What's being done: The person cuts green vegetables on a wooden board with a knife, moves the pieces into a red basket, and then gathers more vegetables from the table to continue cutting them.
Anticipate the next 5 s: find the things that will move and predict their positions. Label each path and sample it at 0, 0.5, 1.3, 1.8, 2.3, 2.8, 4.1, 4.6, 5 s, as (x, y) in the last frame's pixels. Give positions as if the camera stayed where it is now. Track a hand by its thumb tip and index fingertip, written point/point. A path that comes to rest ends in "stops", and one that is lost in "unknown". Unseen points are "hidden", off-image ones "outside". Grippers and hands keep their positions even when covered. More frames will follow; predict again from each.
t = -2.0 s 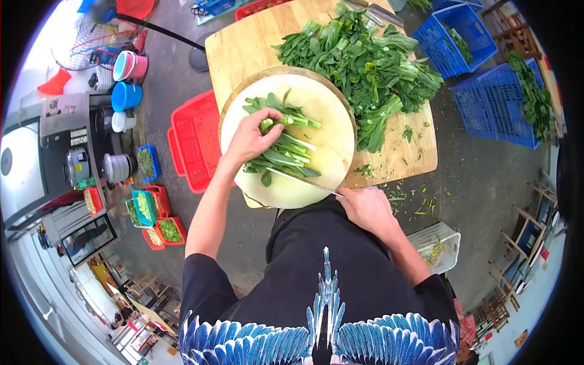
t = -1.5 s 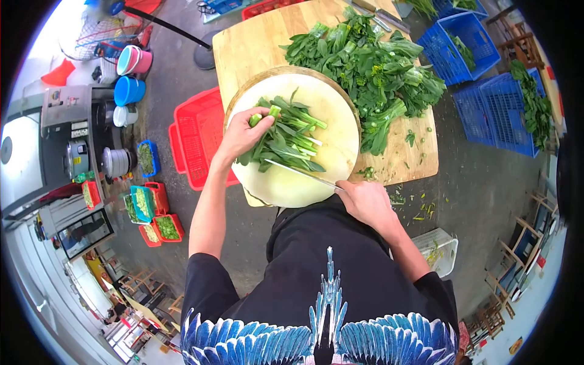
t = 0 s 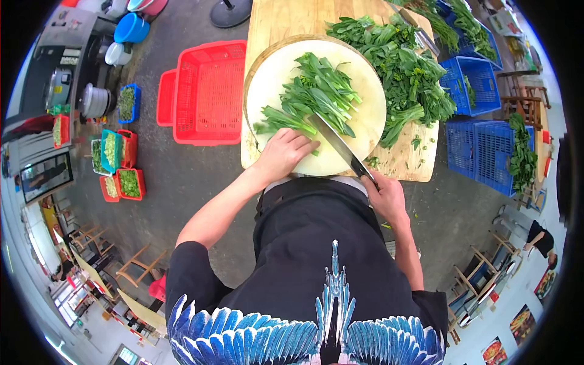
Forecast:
steel cleaver: (339, 145) (334, 162) (324, 152) (331, 143) (331, 155) (340, 151) (342, 163) (342, 163) (338, 160)
thick green vegetable stalk: (294, 145) (284, 139) (285, 144) (285, 142) (286, 143) (286, 145) (283, 147) (283, 149) (276, 145)
left hand: (303, 154)/(312, 146) (289, 151)/(292, 146) (290, 149)/(289, 141) (287, 152)/(290, 147) (288, 154)/(289, 149) (288, 154)/(293, 148) (290, 152)/(294, 144) (291, 155)/(293, 144) (286, 149)/(290, 143)
right hand: (364, 179)/(364, 172) (354, 192)/(356, 185) (353, 177)/(351, 167) (363, 174)/(360, 165) (367, 175)/(363, 166) (375, 180)/(372, 170) (377, 188)/(375, 180) stops

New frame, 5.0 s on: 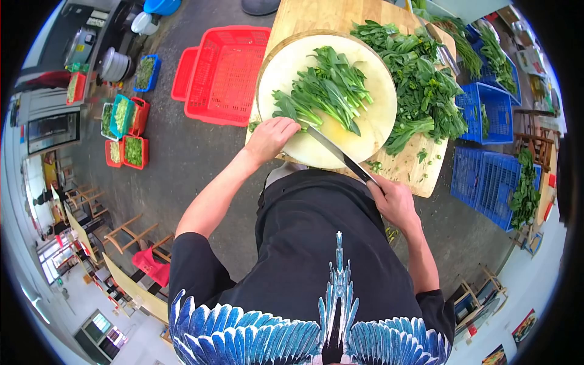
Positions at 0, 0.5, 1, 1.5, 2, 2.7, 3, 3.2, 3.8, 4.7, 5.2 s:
steel cleaver: (339, 153) (334, 152) (322, 144) (321, 143) (322, 141) (340, 141) (349, 134) (354, 135) (333, 150) (326, 146) (326, 145)
thick green vegetable stalk: (281, 129) (287, 133) (284, 134) (283, 133) (284, 133) (286, 134) (285, 135) (294, 135) stops
left hand: (290, 135)/(295, 130) (289, 143)/(292, 136) (287, 145)/(287, 141) (286, 145)/(286, 139) (288, 145)/(287, 140) (282, 141)/(283, 131) (280, 136)/(282, 130) (287, 140)/(289, 133) (288, 141)/(289, 135) stops
right hand: (371, 186)/(371, 179) (371, 178)/(371, 171) (364, 160)/(369, 156) (374, 158)/(370, 151) (376, 156)/(369, 147) (377, 158)/(378, 155) (383, 160)/(383, 158) (388, 163)/(388, 161) (369, 170)/(367, 161) (363, 164)/(368, 162) (363, 162)/(364, 158)

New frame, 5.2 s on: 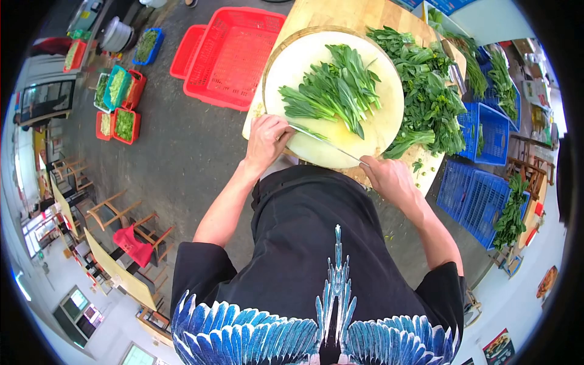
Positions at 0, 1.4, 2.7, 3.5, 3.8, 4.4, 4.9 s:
steel cleaver: (329, 144) (382, 160) (340, 148) (369, 148) (358, 148) (332, 145) (337, 152)
bunch of trimmed leafy greens: (338, 89) (351, 89) (343, 86) stops
thick green vegetable stalk: hidden hidden (311, 90) (307, 117) (307, 125) stops
left hand: (291, 134)/(289, 130) (328, 96)/(338, 89) (302, 95)/(310, 87) (303, 125)/(315, 111) (304, 133)/(310, 124) (302, 132)/(303, 127) (302, 132)/(302, 128)
right hand: (364, 166)/(366, 162) (390, 200)/(390, 202) (363, 182)/(366, 187) (382, 185)/(386, 197) (376, 186)/(379, 192) (358, 177)/(358, 171) (360, 184)/(359, 172)

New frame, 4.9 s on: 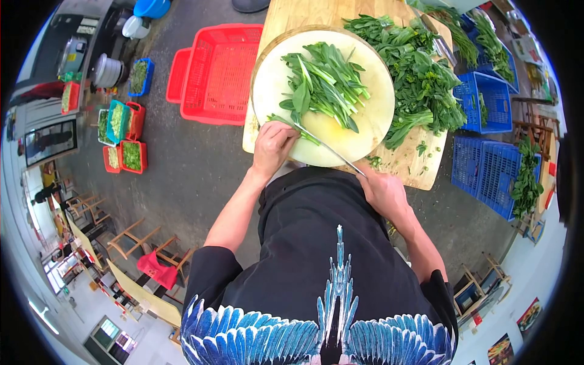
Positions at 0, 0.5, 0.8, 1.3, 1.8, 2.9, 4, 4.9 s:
steel cleaver: (332, 151) (308, 133) (336, 125) (334, 136) (325, 143) (331, 141) (328, 139) (326, 136)
left hand: (295, 137)/(294, 133) (295, 137)/(294, 132) (293, 137)/(296, 127) (292, 138)/(293, 130) (296, 141)/(292, 136) (292, 130)/(287, 124) (286, 129)/(284, 119) (284, 127)/(282, 119)
right hand: (360, 178)/(358, 167) (338, 159)/(341, 155) (364, 155)/(366, 156) (367, 168)/(367, 164) (362, 169)/(363, 164) (367, 161)/(367, 154) (365, 155)/(368, 150) (364, 152)/(367, 149)

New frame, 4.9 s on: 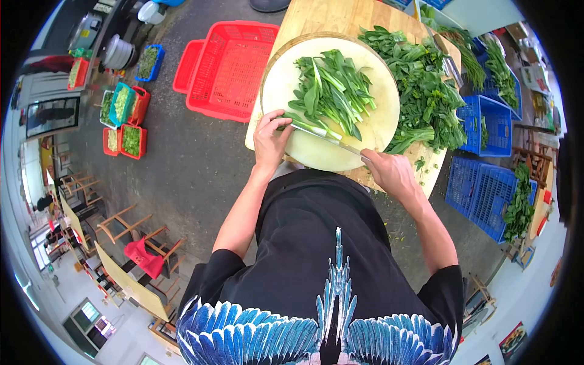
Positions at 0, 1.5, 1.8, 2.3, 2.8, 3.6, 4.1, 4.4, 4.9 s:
steel cleaver: (330, 141) (331, 136) (341, 140) (349, 145) (354, 148) (374, 144) (368, 153) (378, 150) (380, 156)
left hand: (290, 128)/(289, 119) (289, 125)/(289, 117) (291, 125)/(290, 118) (297, 129)/(302, 123) (303, 124)/(310, 120) (322, 126)/(327, 97) (321, 131)/(341, 91) (324, 136)/(346, 105) (351, 119)/(363, 94)
right hand: (365, 159)/(369, 157) (374, 157)/(371, 151) (386, 166)/(384, 160) (379, 174)/(384, 172) (377, 179)/(381, 187) (379, 186)/(382, 183) (373, 194)/(376, 186) (377, 194)/(380, 189) (375, 198)/(378, 194)

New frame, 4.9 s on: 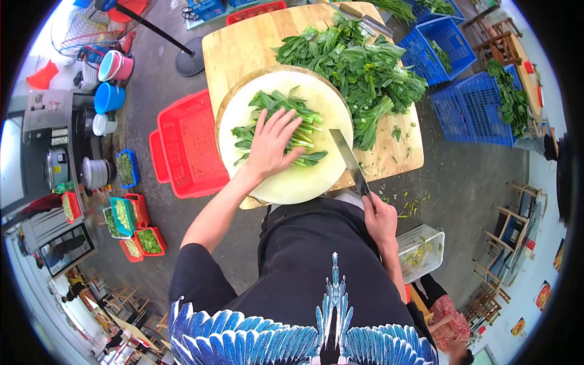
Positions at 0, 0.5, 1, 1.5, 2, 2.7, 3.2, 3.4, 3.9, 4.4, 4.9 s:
steel cleaver: (349, 160) (348, 162) (336, 177) (292, 170) (301, 157) (296, 178) (307, 173) (301, 171) (290, 168) (279, 168) (305, 162)
bunch of trimmed leafy greens: (280, 129) (282, 135) (281, 144) (277, 142) (281, 128) (278, 132) stops
leafy green vegetable stalk: hidden (293, 120) (259, 109) (209, 135) (256, 174) (251, 173) (252, 168) (252, 168) (251, 169) (251, 169) (260, 178)
left hand: (302, 148)/(299, 121) (291, 124)/(295, 116) (261, 107)/(260, 99) (194, 123)/(191, 114) (273, 178)/(275, 170) (260, 179)/(259, 174) (258, 175)/(256, 170) (259, 175)/(256, 171) (260, 175)/(256, 171) (260, 176)/(257, 172) (264, 181)/(263, 179)
right hand: (364, 199)/(366, 193) (366, 201)/(368, 194) (360, 204)/(360, 197) (326, 186)/(329, 185) (332, 179)/(335, 180) (337, 189)/(334, 181) (345, 184)/(342, 177) (340, 182)/(337, 175) (337, 181)/(333, 174) (321, 178)/(320, 172) (340, 179)/(345, 178)

